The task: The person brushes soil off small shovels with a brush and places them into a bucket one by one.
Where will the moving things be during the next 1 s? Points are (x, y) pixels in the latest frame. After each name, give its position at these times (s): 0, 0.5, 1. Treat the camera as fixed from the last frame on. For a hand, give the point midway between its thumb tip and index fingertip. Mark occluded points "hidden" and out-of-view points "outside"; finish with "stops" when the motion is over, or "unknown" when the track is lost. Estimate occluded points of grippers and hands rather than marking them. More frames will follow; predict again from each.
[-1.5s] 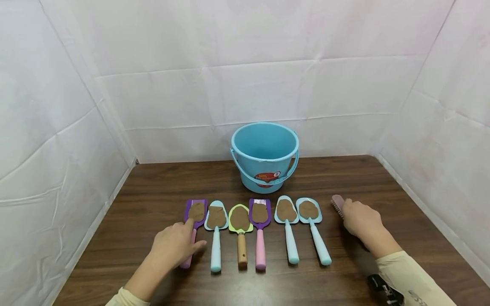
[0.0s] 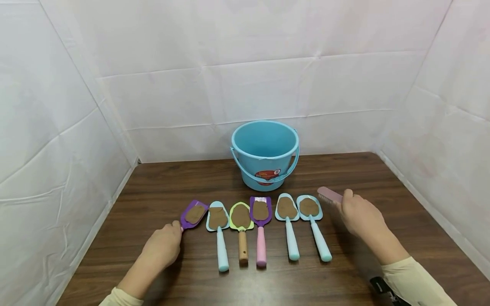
purple shovel with pink handle: (185, 226) (180, 217) (207, 206)
pink scrubbing brush: (338, 199) (331, 197) (304, 196)
left hand: (184, 229) (179, 224) (202, 212)
right hand: (341, 202) (335, 200) (310, 198)

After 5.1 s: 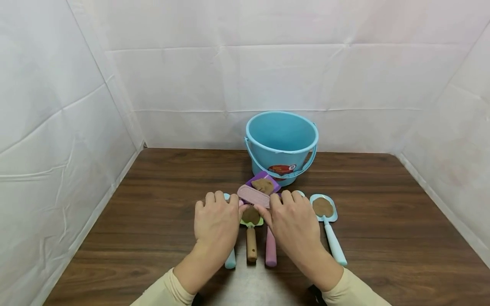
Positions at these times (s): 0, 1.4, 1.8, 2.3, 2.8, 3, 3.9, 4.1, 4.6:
purple shovel with pink handle: (250, 183) (247, 199) (247, 199) (248, 200) (248, 199) (248, 200) (244, 189) (243, 190) (247, 197)
pink scrubbing brush: (265, 201) (268, 198) (279, 190) (300, 178) (295, 180) (294, 180) (285, 184) (284, 184) (279, 189)
right hand: (270, 207) (274, 205) (283, 199) (303, 186) (299, 188) (298, 188) (290, 192) (289, 193) (283, 197)

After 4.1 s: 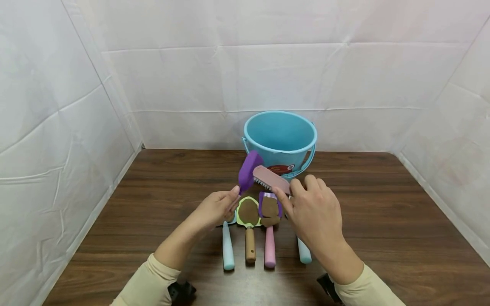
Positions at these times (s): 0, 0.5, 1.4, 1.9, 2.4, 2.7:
purple shovel with pink handle: (241, 190) (245, 197) (256, 207) stops
pink scrubbing brush: (283, 184) (277, 189) (283, 185) (283, 184) (277, 189) (296, 174)
left hand: (238, 198) (246, 199) (254, 209) stops
right hand: (287, 193) (281, 197) (287, 194) (289, 192) (282, 198) (298, 184)

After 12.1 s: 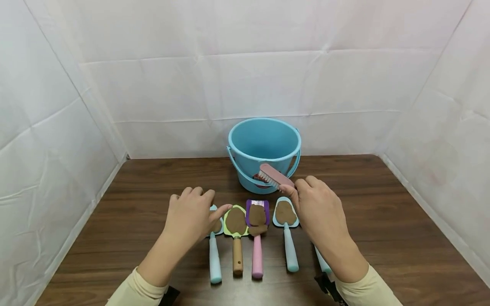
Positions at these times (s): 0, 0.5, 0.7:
left hand: (223, 204) (222, 212) (223, 215)

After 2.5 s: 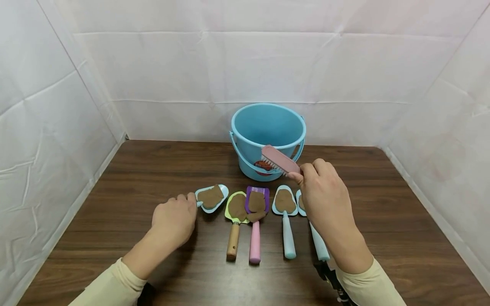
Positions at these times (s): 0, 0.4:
light blue shovel: (199, 203) (205, 192)
left hand: (192, 208) (202, 197)

